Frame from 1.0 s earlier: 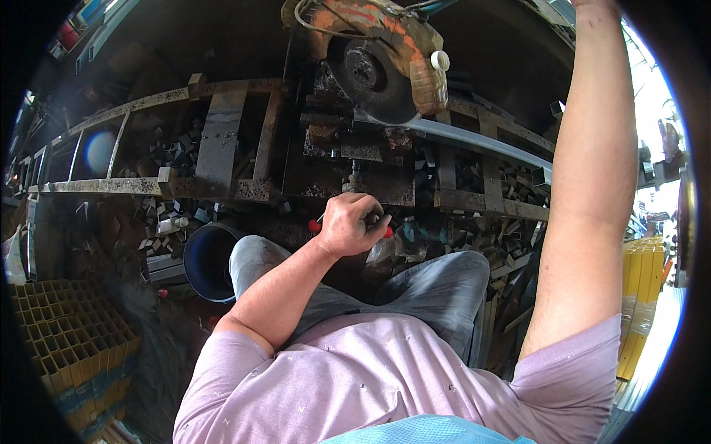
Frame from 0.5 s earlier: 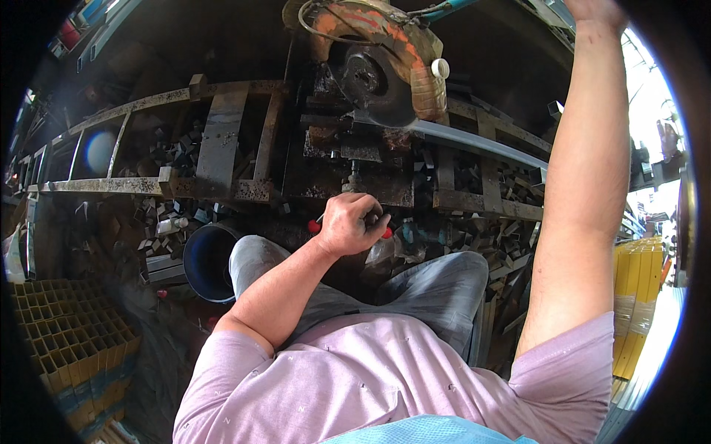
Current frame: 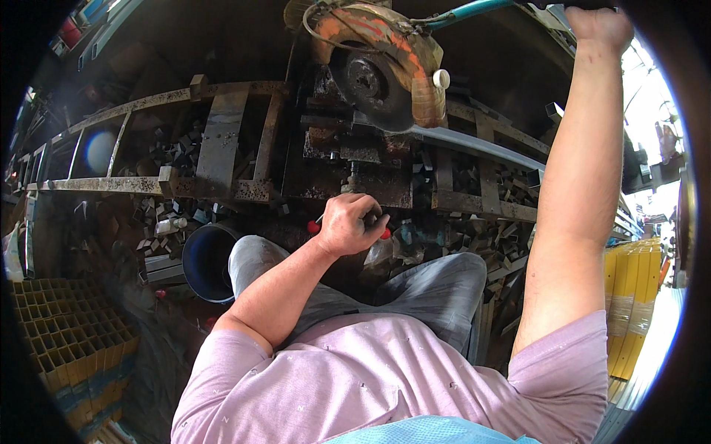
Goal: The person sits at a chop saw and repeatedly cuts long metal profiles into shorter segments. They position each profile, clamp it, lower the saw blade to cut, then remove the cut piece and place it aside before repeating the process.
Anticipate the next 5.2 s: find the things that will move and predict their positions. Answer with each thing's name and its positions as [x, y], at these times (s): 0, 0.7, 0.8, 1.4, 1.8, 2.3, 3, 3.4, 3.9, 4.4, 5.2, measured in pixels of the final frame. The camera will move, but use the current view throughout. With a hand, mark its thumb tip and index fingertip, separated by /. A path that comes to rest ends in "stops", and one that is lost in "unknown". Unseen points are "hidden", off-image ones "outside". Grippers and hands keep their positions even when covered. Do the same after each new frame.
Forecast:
orange chop saw head with teal lever: [381, 63] [380, 72] [380, 73] [384, 78] [384, 78] [383, 78] [383, 80] [383, 80] [383, 80] [383, 78] [390, 79]

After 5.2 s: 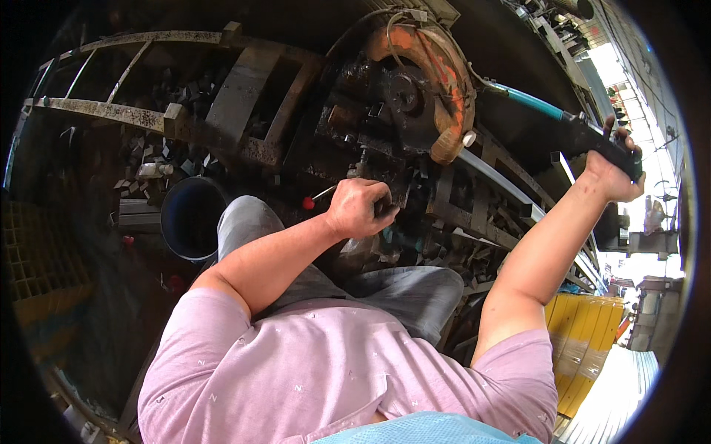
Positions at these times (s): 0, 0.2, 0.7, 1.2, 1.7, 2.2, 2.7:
orange chop saw head with teal lever: [420, 84] [416, 70] [414, 54] [411, 32] stops
short metal profile offcut: hidden hidden [379, 110] [379, 110] [386, 116] [402, 145] [427, 236]
left hand: [391, 211]/[380, 206] [392, 210]/[379, 204] [391, 218]/[383, 211] [396, 225]/[385, 215] [395, 220]/[383, 211] [393, 220]/[384, 209] [384, 206]/[379, 202]
right hand: [638, 170]/[632, 144] [650, 103]/[634, 71] unknown

